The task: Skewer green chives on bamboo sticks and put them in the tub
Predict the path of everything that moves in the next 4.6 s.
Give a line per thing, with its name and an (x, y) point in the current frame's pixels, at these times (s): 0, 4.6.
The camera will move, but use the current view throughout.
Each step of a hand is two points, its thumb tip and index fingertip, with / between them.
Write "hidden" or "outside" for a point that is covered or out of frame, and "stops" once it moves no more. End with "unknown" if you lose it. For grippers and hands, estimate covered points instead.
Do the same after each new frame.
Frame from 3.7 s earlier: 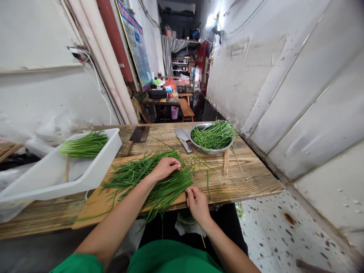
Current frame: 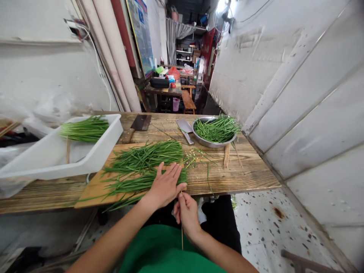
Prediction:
bamboo skewer threaded with green chives: (156, 180) (165, 173)
left hand: (185, 182)/(185, 167) (99, 186)/(108, 183)
right hand: (180, 192)/(175, 201) (188, 189)/(185, 189)

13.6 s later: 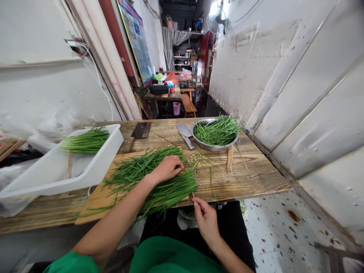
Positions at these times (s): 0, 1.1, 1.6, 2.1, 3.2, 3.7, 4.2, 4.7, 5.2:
left hand: (182, 169)/(183, 170) (184, 168)/(184, 169) (173, 168)/(177, 165) (174, 164)/(175, 164) (176, 161)/(176, 162) (180, 160)/(180, 161) (178, 163)/(179, 163) (179, 161)/(177, 163) (181, 162)/(180, 163)

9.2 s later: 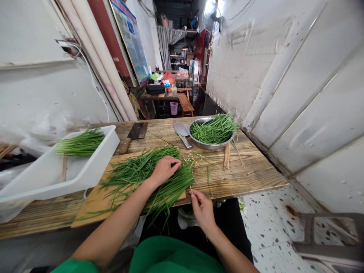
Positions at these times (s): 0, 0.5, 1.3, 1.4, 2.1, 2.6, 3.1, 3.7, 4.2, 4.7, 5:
left hand: (180, 163)/(182, 165) (180, 164)/(182, 166) (174, 161)/(175, 161) (172, 159)/(172, 159) (171, 159)/(173, 159) (172, 158)/(174, 160) (178, 162)/(179, 165) (180, 163)/(182, 165) (173, 161)/(175, 161) (175, 165)/(175, 164) (177, 164)/(177, 164)

